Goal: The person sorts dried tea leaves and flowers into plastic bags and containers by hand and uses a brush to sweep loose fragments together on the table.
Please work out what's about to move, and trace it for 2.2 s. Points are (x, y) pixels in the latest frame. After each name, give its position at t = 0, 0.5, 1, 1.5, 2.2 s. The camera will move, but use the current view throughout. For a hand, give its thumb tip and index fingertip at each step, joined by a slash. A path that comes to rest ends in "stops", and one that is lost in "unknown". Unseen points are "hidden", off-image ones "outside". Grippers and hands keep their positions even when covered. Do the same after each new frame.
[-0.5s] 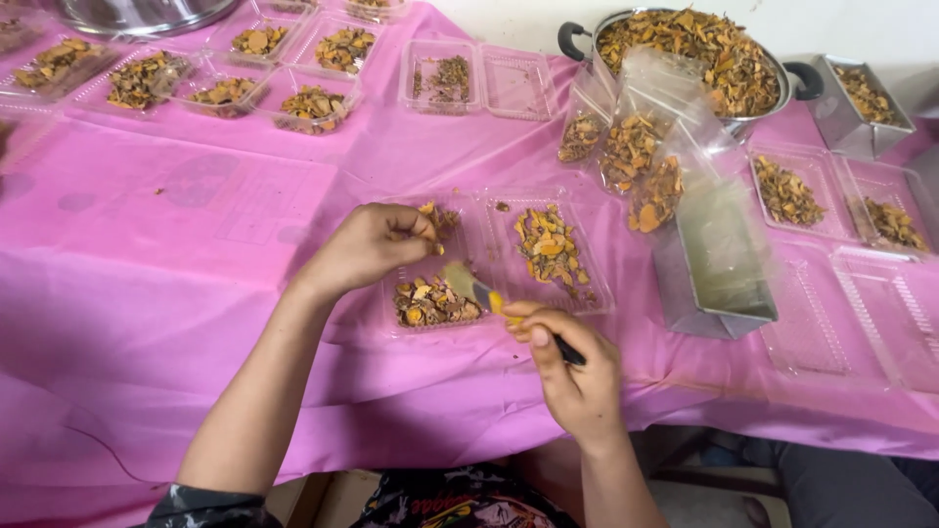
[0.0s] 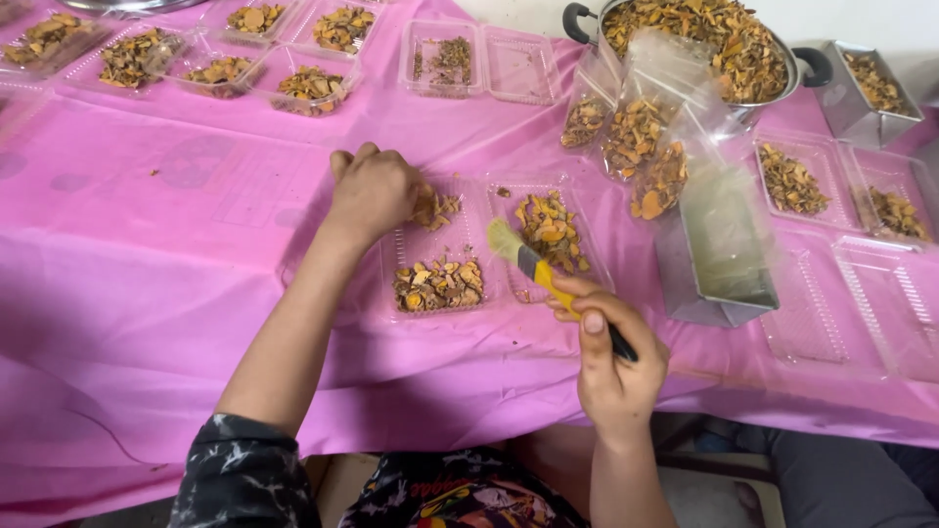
yellow and black brush: (556, 286) (577, 288) (513, 310) (577, 294) (580, 290)
small dried orange slice: hidden hidden (457, 249) (467, 230) hidden
left hand: (413, 194)/(407, 201) (410, 264)/(398, 272) (445, 260)/(446, 244) (459, 231)/(470, 218) (442, 181)/(448, 182)
right hand: (593, 311)/(572, 307) (622, 322)/(599, 311) (541, 331)/(526, 321) (616, 351)/(595, 331) (613, 330)/(594, 320)

